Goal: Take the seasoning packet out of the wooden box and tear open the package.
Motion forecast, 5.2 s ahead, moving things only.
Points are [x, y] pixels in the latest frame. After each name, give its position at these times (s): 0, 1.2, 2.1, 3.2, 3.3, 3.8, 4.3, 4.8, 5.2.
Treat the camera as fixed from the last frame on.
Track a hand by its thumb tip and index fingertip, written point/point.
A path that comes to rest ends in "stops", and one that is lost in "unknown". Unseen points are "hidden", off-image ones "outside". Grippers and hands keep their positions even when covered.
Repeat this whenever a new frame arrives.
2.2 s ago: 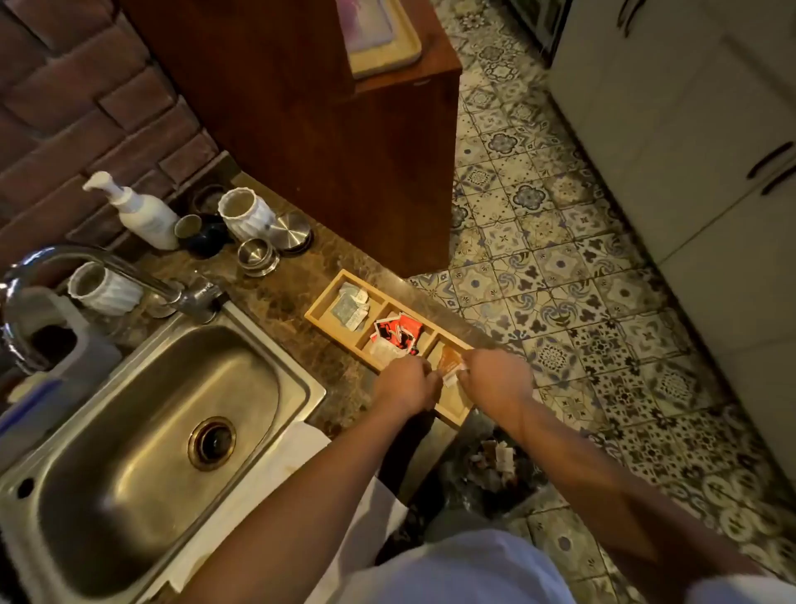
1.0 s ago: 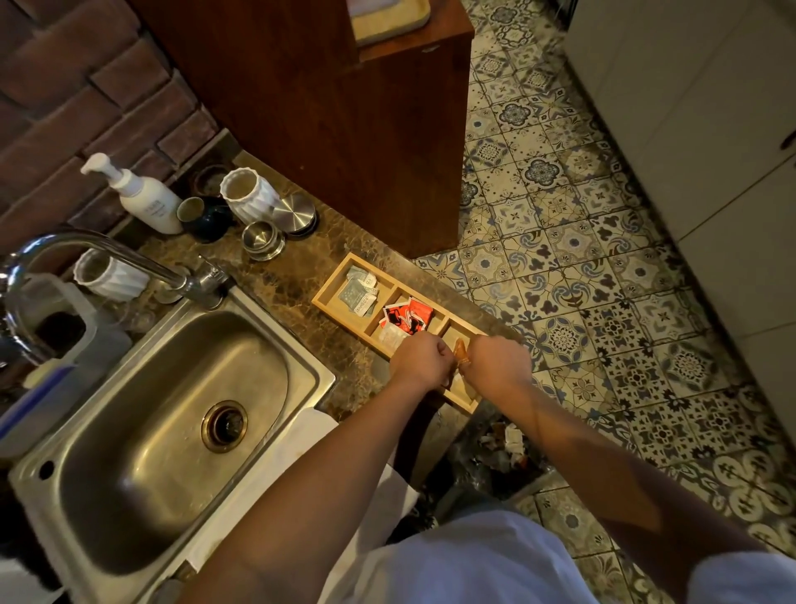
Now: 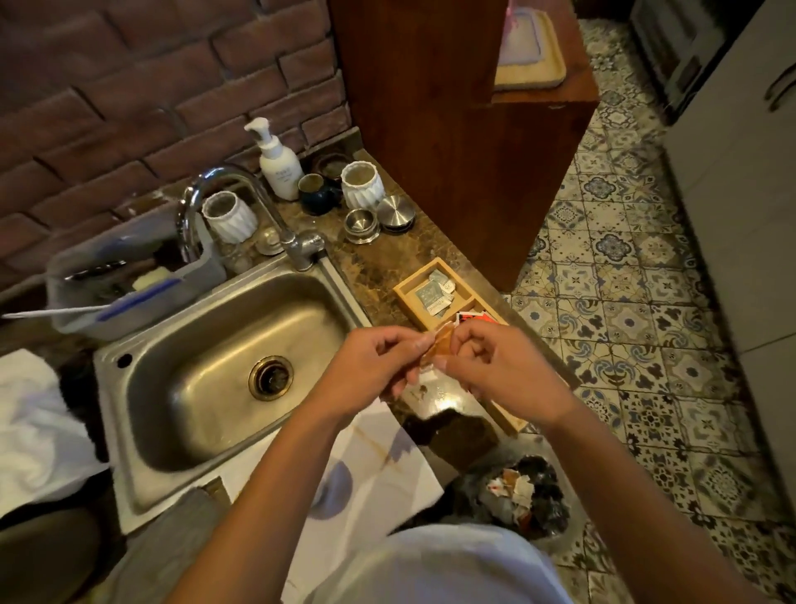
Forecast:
orange seasoning packet: [439, 345] [142, 530] [182, 568] [213, 560] [211, 545] [225, 547] [216, 553] [216, 551] [219, 565]
left hand: [427, 336]/[437, 352] [145, 527]/[152, 508] [169, 536]/[197, 524] [188, 520]/[228, 516] [178, 517]/[220, 520] [205, 508]/[230, 518] [197, 518]/[222, 509] [197, 519]/[221, 517] [196, 516]/[226, 504]
right hand: [439, 363]/[450, 362] [130, 497]/[152, 504] [181, 542]/[191, 533] [202, 526]/[212, 518] [218, 518]/[229, 506] [230, 505]/[231, 516] [225, 520]/[224, 523] [226, 510]/[243, 495] [225, 526]/[222, 530]

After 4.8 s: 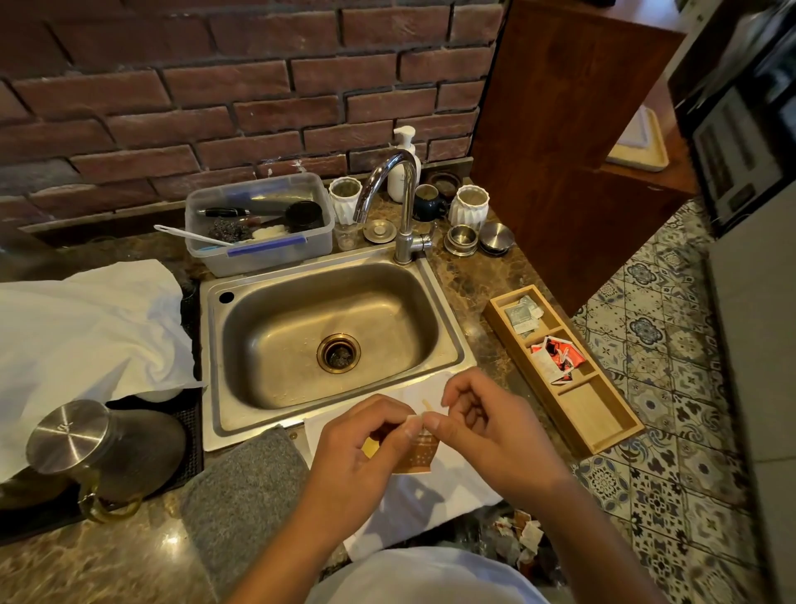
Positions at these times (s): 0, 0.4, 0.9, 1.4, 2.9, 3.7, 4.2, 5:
orange seasoning packet: [418, 450] [419, 462] [406, 430] [413, 435] [427, 466] [414, 460] [415, 450] [414, 452]
left hand: [414, 417]/[425, 423] [409, 416]/[421, 417] [393, 396]/[401, 405] [404, 403]/[410, 415] [433, 440]/[439, 448] [419, 428]/[426, 441] [417, 413]/[430, 434] [422, 415]/[431, 436]
right hand: [428, 419]/[440, 412] [425, 432]/[426, 433] [426, 413]/[437, 420] [432, 427]/[440, 430] [434, 430]/[434, 433] [427, 430]/[420, 435] [435, 421]/[430, 419] [432, 425]/[427, 428]

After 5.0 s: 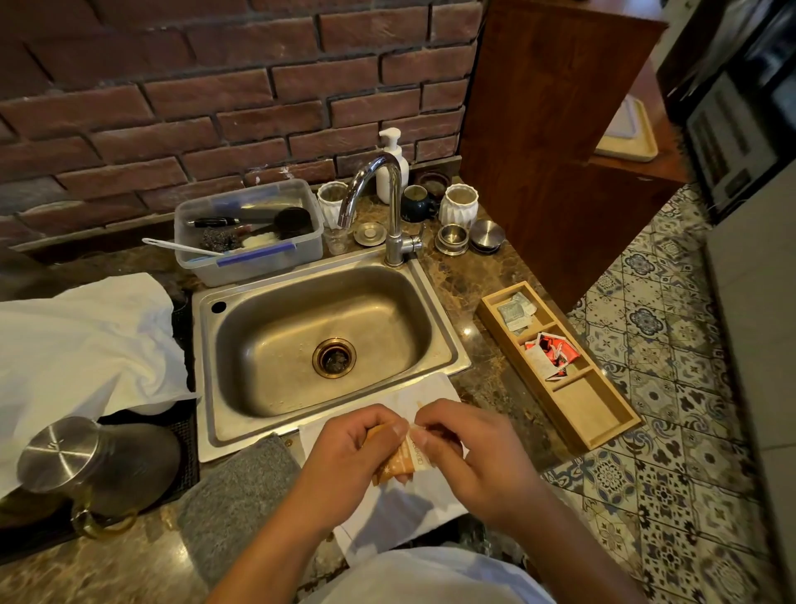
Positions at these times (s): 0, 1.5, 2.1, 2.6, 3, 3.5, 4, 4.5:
orange seasoning packet: [398, 457] [403, 453] [390, 439] [392, 448] [395, 443] [388, 444] [397, 452] [391, 437]
small white strip of packet wrapper: hidden hidden [425, 442] [419, 443] [417, 431] [424, 424] [429, 438] [422, 439]
left hand: [406, 420]/[415, 441] [416, 413]/[427, 436] [415, 429]/[412, 443] [413, 429]/[420, 440] [414, 419]/[423, 426] [411, 429]/[415, 446] [416, 447]/[423, 456] [415, 437]/[415, 444]
right hand: [416, 429]/[412, 433] [428, 423]/[419, 422] [424, 441]/[415, 436] [419, 442]/[415, 437] [419, 426]/[413, 420] [418, 435]/[418, 435] [420, 444]/[423, 453] [420, 427]/[414, 434]

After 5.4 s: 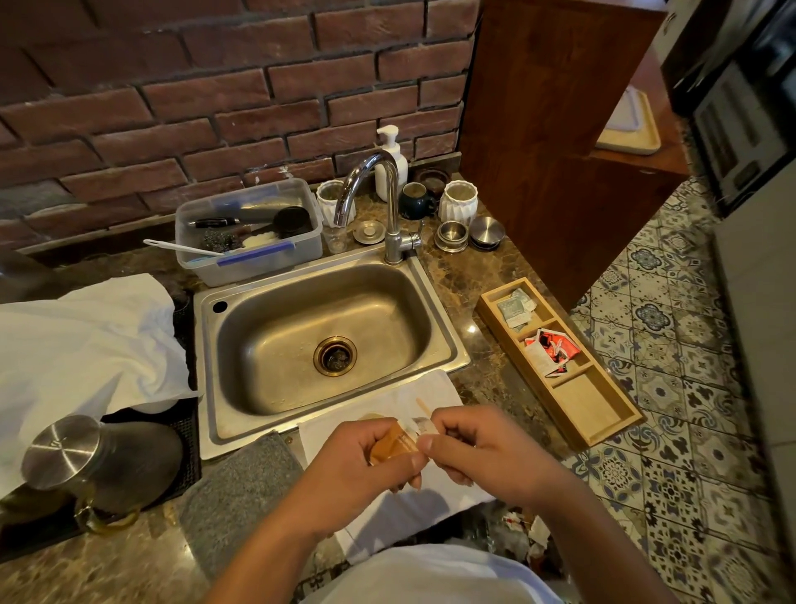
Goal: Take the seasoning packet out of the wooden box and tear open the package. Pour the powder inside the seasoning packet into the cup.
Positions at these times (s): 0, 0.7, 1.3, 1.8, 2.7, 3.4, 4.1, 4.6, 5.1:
orange seasoning packet: [393, 445] [425, 422] [435, 414] [457, 412] [455, 396] [421, 383] [401, 426] [398, 454] [396, 460]
small white strip of packet wrapper: [424, 428] [477, 399] [536, 412] [517, 433] hidden [521, 418] stops
left hand: [422, 454]/[419, 460] [453, 419]/[454, 430] [448, 402]/[456, 416] [453, 394]/[469, 411] [454, 380]/[470, 393] [414, 376]/[424, 364] [397, 420]/[406, 428] [396, 444]/[397, 464] [387, 447]/[399, 476]
right hand: [422, 438]/[436, 464] [467, 410]/[462, 433] [528, 422]/[528, 441] [524, 427]/[518, 443] [512, 416]/[517, 441] [428, 398]/[424, 410] [409, 422]/[415, 436] [408, 450]/[415, 466] [406, 451]/[410, 472]

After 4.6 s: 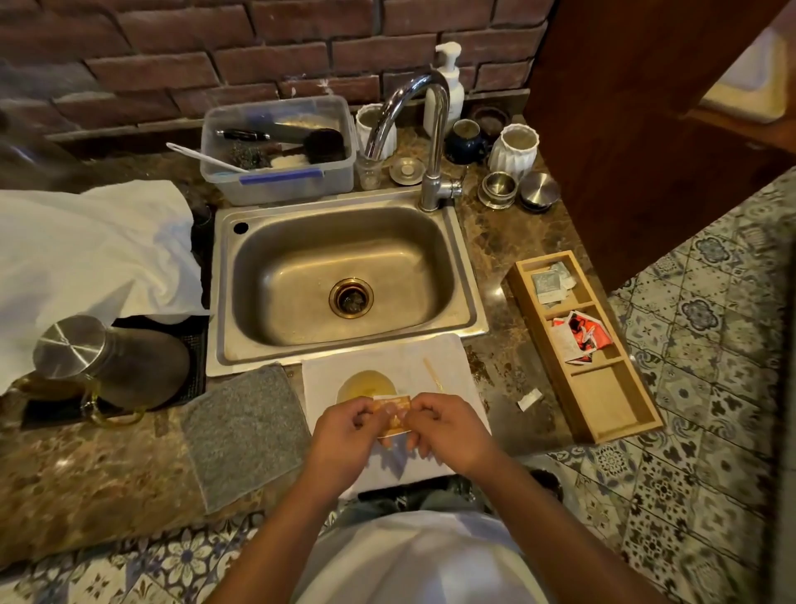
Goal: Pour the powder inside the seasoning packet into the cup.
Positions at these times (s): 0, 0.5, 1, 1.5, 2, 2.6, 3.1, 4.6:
left hand: [391, 405]/[388, 426] [381, 406]/[387, 439] [385, 404]/[388, 438] [379, 405]/[385, 439] [375, 407]/[380, 442] stops
right hand: [403, 414]/[407, 431] [400, 414]/[400, 436] [404, 410]/[403, 433] [398, 410]/[400, 433] [394, 410]/[395, 435] [389, 410]/[394, 436] stops

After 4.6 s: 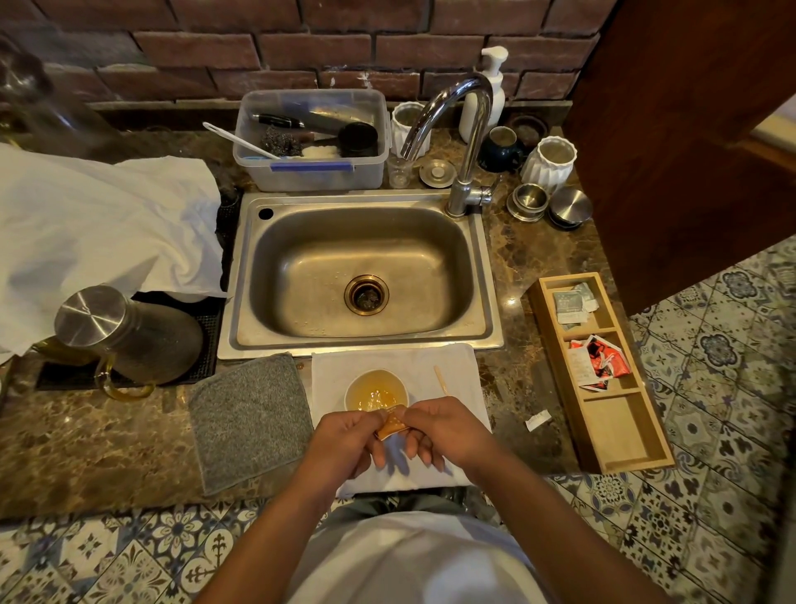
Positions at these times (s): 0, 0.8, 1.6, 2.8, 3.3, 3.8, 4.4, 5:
orange seasoning packet: [392, 425] [390, 420] [387, 419] [384, 418] [384, 416] [381, 419] [381, 414] [383, 411]

